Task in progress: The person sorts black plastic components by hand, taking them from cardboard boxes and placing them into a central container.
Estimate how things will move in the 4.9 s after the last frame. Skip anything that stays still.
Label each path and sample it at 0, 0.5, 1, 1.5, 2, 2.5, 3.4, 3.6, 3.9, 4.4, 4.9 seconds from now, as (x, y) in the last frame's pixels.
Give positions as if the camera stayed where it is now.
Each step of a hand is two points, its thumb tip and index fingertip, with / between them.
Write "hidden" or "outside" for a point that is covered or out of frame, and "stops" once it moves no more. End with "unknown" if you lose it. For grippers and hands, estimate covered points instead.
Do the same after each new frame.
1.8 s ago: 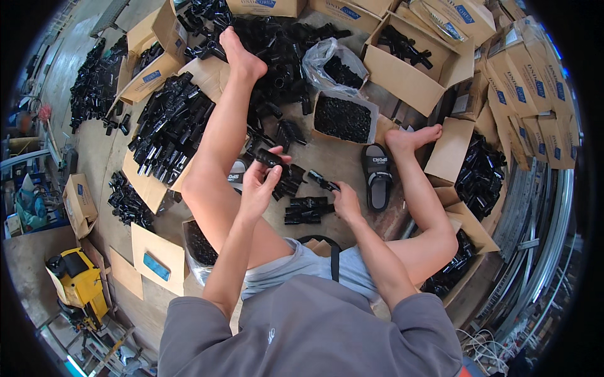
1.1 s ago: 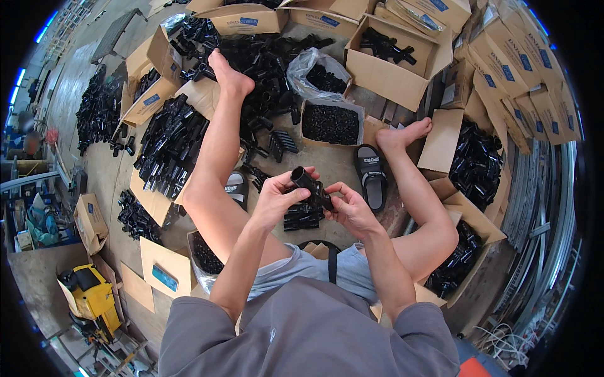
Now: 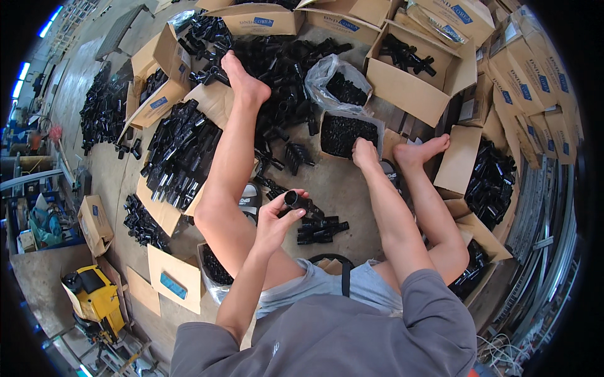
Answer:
black pipe joint shell: (300, 203) (312, 207) (293, 213) (291, 207) (297, 205) (321, 215) (333, 220) (333, 218) (323, 213) (327, 210) (308, 206)
black pipe joint mating half: (310, 208) (322, 215) (301, 220) (301, 214) (306, 212) (326, 222) (338, 227) (338, 225) (325, 217) (329, 214) (313, 209)
left hand: (303, 211)/(302, 192) (313, 213)/(313, 193) (295, 219)/(294, 200) (292, 211)/(291, 194) (299, 210)/(298, 193) (322, 223)/(323, 203) (334, 228)/(335, 209) (335, 227)/(336, 208) (324, 213)/(328, 209) (326, 211)/(330, 211) (299, 196)/(311, 197)
right hand: (354, 153)/(356, 149) (354, 176)/(353, 174) (350, 144)/(353, 140) (326, 148)/(325, 140) (351, 150)/(347, 150) (343, 217)/(342, 214) (348, 226)/(347, 221) (348, 225)/(348, 218) (331, 221)/(334, 210) (333, 210)/(329, 207) (343, 150)/(346, 147)

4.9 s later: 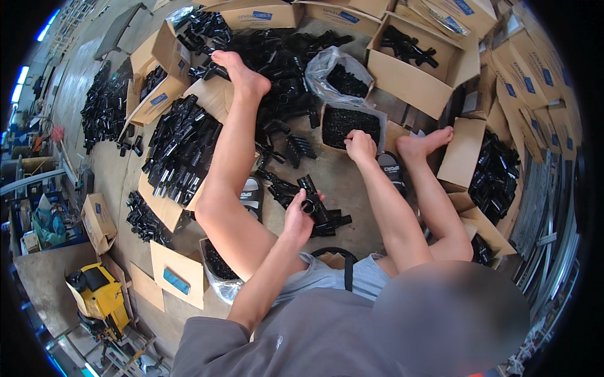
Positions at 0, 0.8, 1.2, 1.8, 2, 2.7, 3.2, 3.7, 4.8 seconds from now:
black pipe joint shell: (311, 199) (313, 190) (325, 196) (327, 197) (328, 197) (327, 196) (329, 196) (334, 198) (343, 209)
black pipe joint mating half: (315, 202) (316, 192) (328, 198) (330, 199) (331, 199) (330, 198) (332, 198) (336, 200) (347, 210)
left hand: (301, 189)/(313, 190) (314, 194)/(313, 186) (324, 201)/(322, 190) (326, 202)/(323, 192) (326, 202)/(324, 192) (325, 202)/(323, 192) (327, 202)/(325, 191) (332, 204)/(329, 193) (343, 232)/(344, 220)
right hand: (346, 142)/(349, 139) (329, 191)/(330, 186) (337, 199)/(339, 195) (338, 202)/(341, 200) (338, 201)/(342, 199) (337, 204)/(341, 199) (339, 204)/(342, 202) (344, 203)/(346, 202) (357, 206)/(352, 202)

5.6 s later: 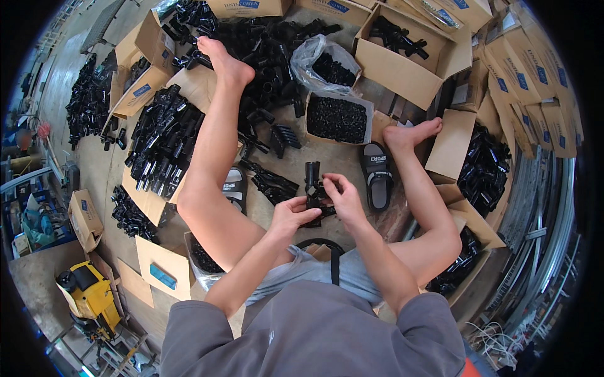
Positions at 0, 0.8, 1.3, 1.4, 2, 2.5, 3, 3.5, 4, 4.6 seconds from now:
black pipe joint shell: (311, 189) (304, 178) (316, 190) (316, 190) (317, 192) (320, 191) (322, 190) stops
black pipe joint mating half: (315, 189) (308, 179) (320, 191) (320, 191) (321, 193) (324, 191) (326, 190) stops
left hand: (318, 211)/(315, 199) (301, 194)/(294, 181) (310, 202)/(306, 191) (310, 203)/(307, 192) (312, 204)/(309, 193) (314, 204)/(311, 193) stops
right hand: (326, 180)/(326, 176) (362, 134)/(359, 134) (331, 69)/(337, 59) (324, 75)/(333, 56) (317, 83)/(325, 66) (326, 84)/(327, 73) (338, 73)/(337, 70) (326, 122)/(320, 117) (322, 65)/(335, 54) (316, 79)/(325, 62)

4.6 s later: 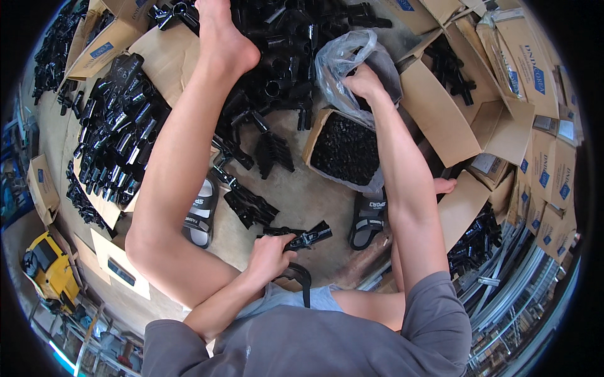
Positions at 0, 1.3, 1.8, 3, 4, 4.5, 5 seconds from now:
black pipe joint shell: (307, 238) (306, 241) (306, 239) (305, 285) (322, 289) (326, 290) (314, 291)
black pipe joint mating half: (311, 240) (311, 242) (311, 240) (307, 287) (329, 291) (333, 292) (322, 291)
left hand: (296, 253)/(293, 235) (294, 254)/(296, 241) (296, 253)/(296, 237) (298, 286)/(304, 274) (304, 308)/(305, 282) (309, 307)/(313, 277) (297, 300)/(311, 277)
right hand: (333, 79)/(350, 58) (351, 138)/(345, 130) (329, 154)/(330, 145) (309, 295)/(310, 294) (332, 304)/(339, 284) (342, 310)/(344, 288) (342, 317)/(349, 285)

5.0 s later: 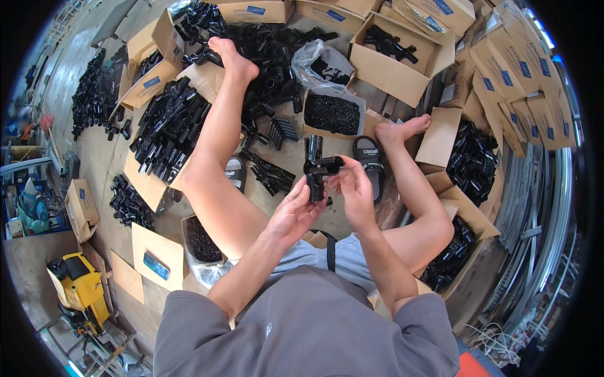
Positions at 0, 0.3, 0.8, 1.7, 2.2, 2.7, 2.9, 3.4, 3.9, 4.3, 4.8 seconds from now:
black pipe joint shell: (314, 168) (310, 164) (327, 165) (320, 169) (293, 172) (273, 168) (276, 163) (293, 160) (299, 163) stops
black pipe joint mating half: (321, 167) (316, 163) (333, 166) (326, 168) (297, 169) (276, 164) (280, 159) (299, 157) (305, 162) (308, 164) (309, 164)
left hand: (305, 185)/(315, 173) (304, 183)/(305, 167) (320, 183)/(314, 165) (321, 187)/(319, 172) (294, 182)/(301, 180) (277, 179)/(282, 174) (283, 176)/(286, 171) (304, 178)/(301, 165) (310, 186)/(305, 170) stops
right hand: (338, 172)/(339, 156) (325, 166)/(333, 151) (349, 163)/(339, 156) (333, 168)/(338, 162) (347, 124)/(349, 120) (335, 124)/(337, 120) (328, 121)/(331, 118) (307, 169)/(305, 165) (313, 175)/(311, 172) (318, 177)/(316, 173) (318, 180)/(321, 175)

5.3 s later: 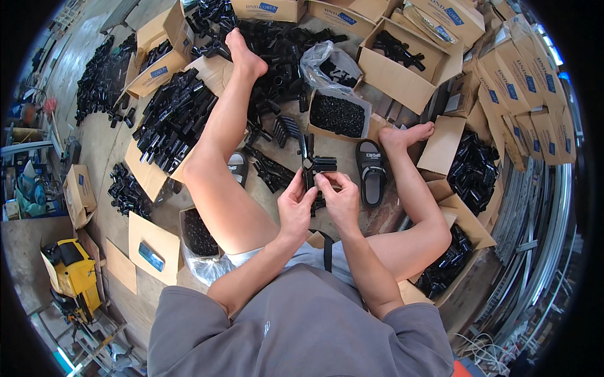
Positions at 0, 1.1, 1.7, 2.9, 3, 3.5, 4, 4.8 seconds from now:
black pipe joint shell: (308, 163) (291, 159) (251, 157) (271, 148) (277, 148) (290, 152) (292, 154) (306, 153)
black pipe joint mating half: (314, 163) (297, 159) (257, 155) (277, 146) (283, 146) (297, 152) (298, 154) (313, 153)
left hand: (315, 188)/(304, 167) (297, 183)/(288, 167) (259, 176)/(253, 165) (278, 167)/(270, 157) (284, 169)/(274, 155) (298, 177)/(285, 160) (299, 180)/(287, 161) (309, 177)/(298, 159)
right hand: (320, 178)/(322, 175) (343, 177)/(340, 175) (311, 189)/(311, 187) (298, 157)/(295, 155) (298, 158)/(295, 155) (301, 165)/(300, 162) (305, 168)/(303, 166) (313, 165)/(312, 163)

